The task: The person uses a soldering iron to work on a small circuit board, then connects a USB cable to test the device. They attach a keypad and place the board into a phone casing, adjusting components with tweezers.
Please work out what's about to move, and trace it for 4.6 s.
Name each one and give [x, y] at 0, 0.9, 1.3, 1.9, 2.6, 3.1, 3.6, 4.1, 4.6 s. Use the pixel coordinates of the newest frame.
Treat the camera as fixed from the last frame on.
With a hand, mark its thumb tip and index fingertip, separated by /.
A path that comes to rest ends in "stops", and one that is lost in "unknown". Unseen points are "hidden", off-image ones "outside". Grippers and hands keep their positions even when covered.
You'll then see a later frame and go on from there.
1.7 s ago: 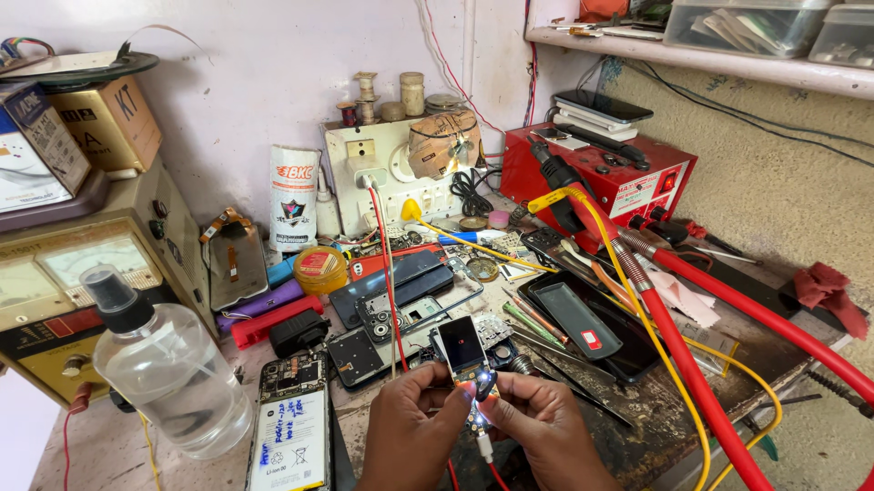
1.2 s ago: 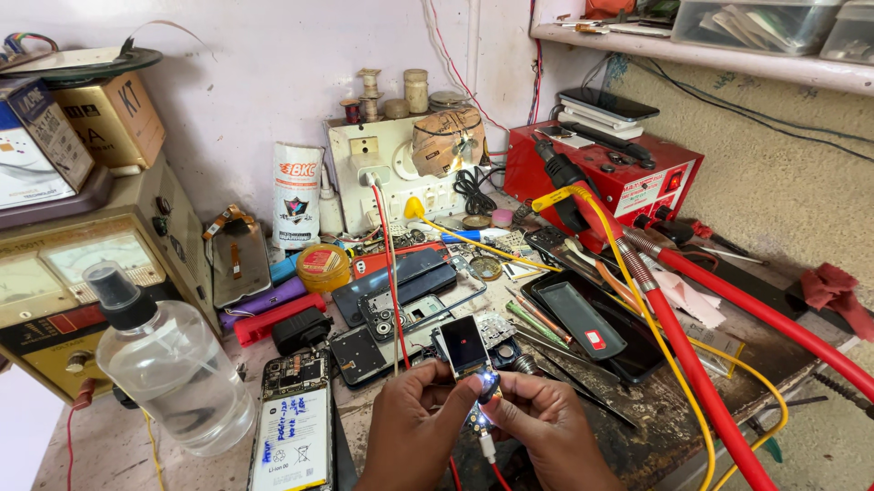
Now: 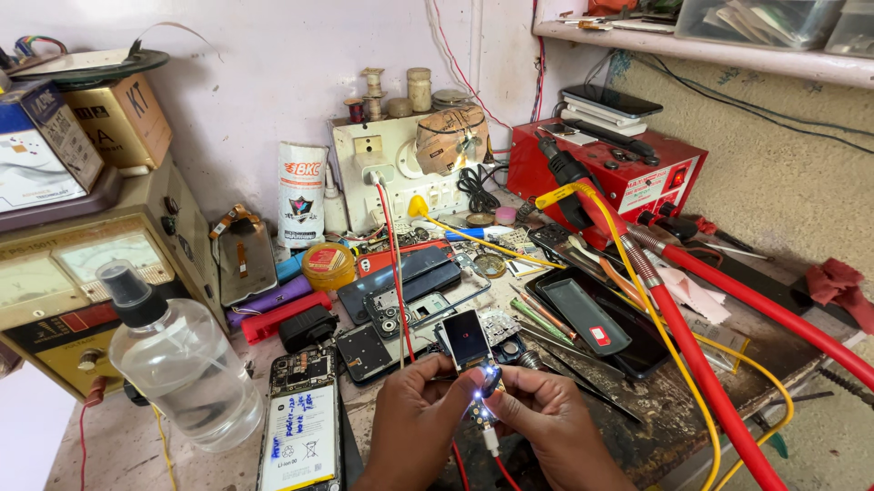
phone circuit board with small screen: [474, 366] [432, 341] [432, 342] [442, 351] [444, 357] [447, 359] [467, 377] [471, 385] [445, 361]
red USB cable with white plug: [407, 333] [450, 426] [452, 431] [455, 435] [399, 320] stops
small phone battery: hidden [449, 352] [452, 352] [458, 353] [503, 293] [477, 306] stops
small round speaker: [492, 381] hidden hidden hidden hidden hidden [469, 389] [517, 384] hidden
left hand: [476, 376]/[476, 381] [448, 354]/[452, 335] [448, 358]/[451, 331] [455, 363]/[459, 348] [458, 363]/[456, 347] [452, 363]/[457, 350] [461, 367]/[462, 375] [454, 367]/[462, 376] [425, 347]/[426, 348]
right hand: [490, 396]/[475, 380] [488, 405]/[488, 385] [499, 399]/[492, 393] [473, 377]/[461, 348] [515, 280]/[515, 264] [479, 409]/[477, 361] [462, 418]/[487, 363] [526, 382]/[508, 368] [576, 369]/[574, 358]

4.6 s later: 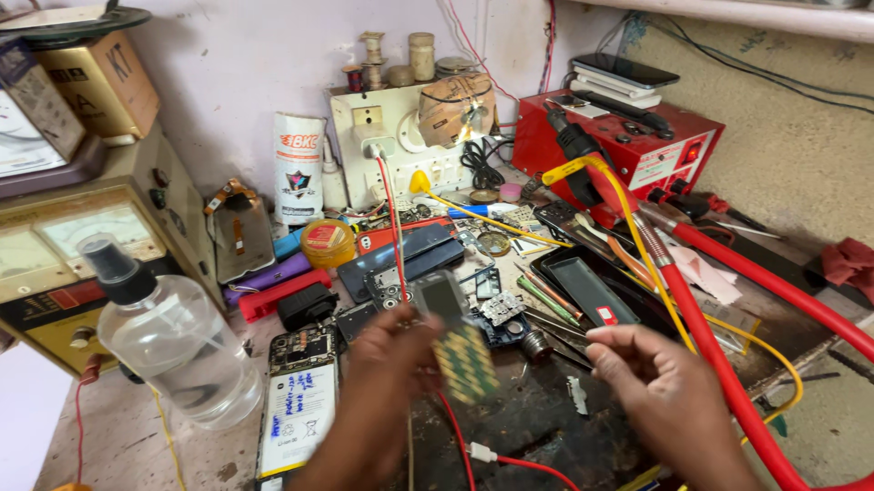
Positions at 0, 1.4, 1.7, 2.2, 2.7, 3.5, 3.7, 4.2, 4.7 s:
phone circuit board with small screen: [455, 336] [453, 320] [460, 317] [463, 320] [463, 321] [469, 313] stops
white and silver keypad dome sheet: [501, 308] [544, 305] [525, 341] [506, 331] [552, 337] [560, 321] [552, 315] [579, 312] [543, 317]
left hand: [435, 321]/[435, 322] [439, 337]/[426, 295] [455, 352]/[434, 290] [457, 344]/[434, 291] [455, 342]/[441, 296] [460, 341]/[447, 290] [457, 342]/[442, 293] [455, 343]/[437, 291] [456, 344]/[433, 291]
right hand: [589, 349]/[587, 338] [550, 304]/[544, 269] [537, 330]/[538, 288] [532, 331]/[541, 299] [560, 368]/[570, 366] [576, 358]/[592, 335] [569, 337]/[605, 293] [593, 315]/[558, 298] [558, 332]/[549, 328]

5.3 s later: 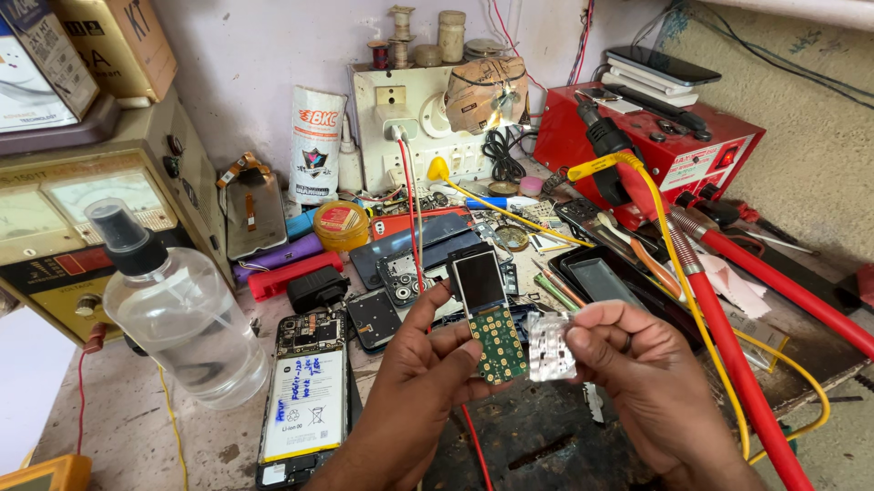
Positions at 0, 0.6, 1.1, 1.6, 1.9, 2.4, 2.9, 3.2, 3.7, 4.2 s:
white and silver keypad dome sheet: [550, 345] [510, 345] [504, 355] stops
left hand: [476, 347]/[454, 285] [480, 354]/[463, 288] [491, 358]/[464, 288] [486, 355]/[465, 291] stops
right hand: [576, 335]/[571, 317] [528, 344]/[536, 319] [527, 353]/[522, 332] stops

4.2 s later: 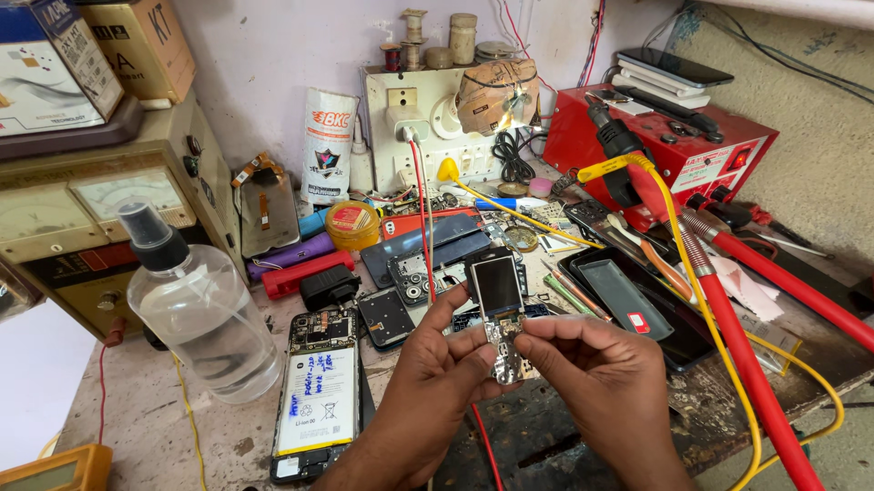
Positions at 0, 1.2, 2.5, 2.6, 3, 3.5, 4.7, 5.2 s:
phone circuit board with small screen: [501, 318] [502, 318] [503, 317] [502, 317] [505, 315] [507, 318] [524, 330] [547, 325]
white and silver keypad dome sheet: [508, 351] [509, 351] [508, 348] [507, 348] [511, 347] [515, 350] [532, 362] [554, 359]
left hand: [494, 351]/[480, 286] [494, 350]/[480, 284] [492, 350]/[477, 287] [492, 349]/[476, 284] [493, 349]/[476, 284] [497, 350]/[481, 284] [514, 362]/[505, 301] [536, 361]/[522, 300]
right hand: [530, 347]/[528, 326] [528, 348]/[528, 329] [521, 345]/[540, 332] [520, 345]/[541, 331] [524, 344]/[550, 319] [528, 343]/[557, 308] [547, 350]/[571, 324] [586, 366]/[600, 328]

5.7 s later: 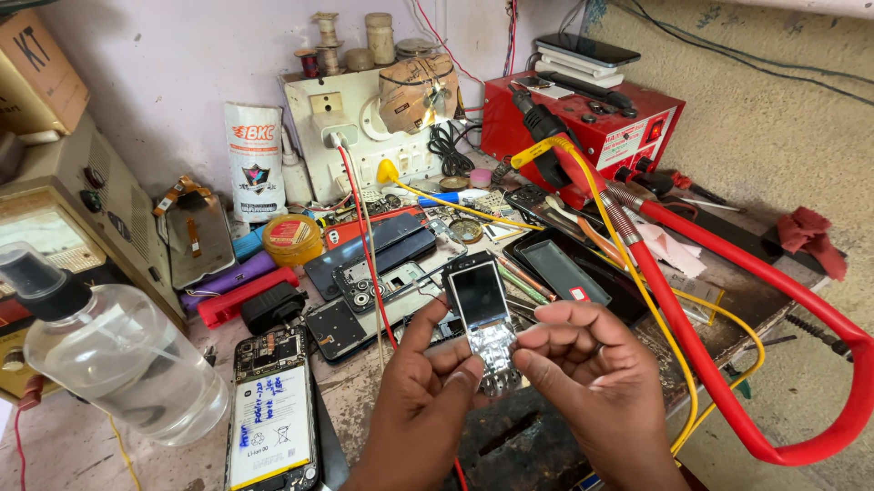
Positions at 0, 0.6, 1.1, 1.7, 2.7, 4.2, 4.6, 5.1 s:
phone circuit board with small screen: [486, 323] [501, 309] [534, 308] [541, 307] [533, 300] [518, 292] [541, 322] [586, 333]
white and silver keypad dome sheet: [496, 357] [509, 343] [539, 337] [543, 339] [538, 331] [521, 315] [544, 324] [573, 335]
dark blue phone casing: [449, 326] [449, 326] [449, 326] [449, 326] [449, 326] [449, 326] [449, 326] [470, 312]
left hand: [475, 367]/[453, 297] [493, 343]/[470, 283] [521, 338]/[498, 276] [523, 338]/[490, 257] [527, 331]/[496, 271] [524, 337]/[476, 259] [550, 373]/[500, 286] [470, 325]/[451, 269]
right hand: [526, 358]/[542, 316] [533, 335]/[566, 290] [564, 328]/[588, 305] [570, 331]/[584, 296] [556, 346]/[571, 310] [541, 344]/[529, 331] [539, 336]/[553, 296] [583, 326]/[575, 299]

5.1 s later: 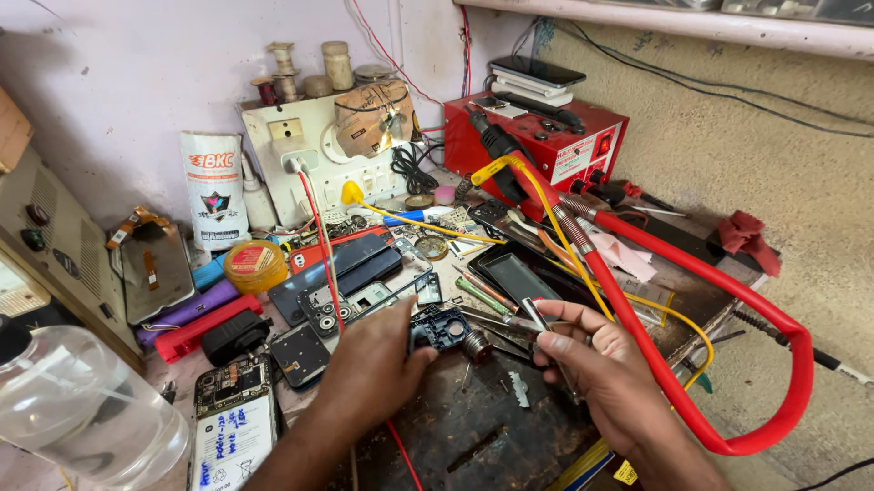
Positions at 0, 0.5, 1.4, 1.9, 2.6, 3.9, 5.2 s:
phone circuit board with small screen: [549, 344] [551, 328] [494, 360] [493, 355] [493, 368] [504, 340] [503, 357]
white and silver keypad dome sheet: [535, 347] [564, 356] hidden hidden [495, 394] [480, 340] [478, 353]
dark blue phone casing: [432, 331] [442, 338] [473, 369] [478, 366] [472, 369] [499, 355] [499, 366]
left hand: [437, 344]/[416, 290] [445, 332]/[435, 312] [461, 349]/[458, 314] [455, 348]/[455, 309] [457, 341]/[462, 324] [461, 347]/[474, 313] [469, 347]/[478, 325]
right hand: [545, 337]/[538, 311] [560, 303]/[543, 290] [487, 374]/[504, 337] [486, 363]/[499, 335] [522, 430]/[508, 361] [511, 382]/[511, 314] [504, 391]/[506, 334]

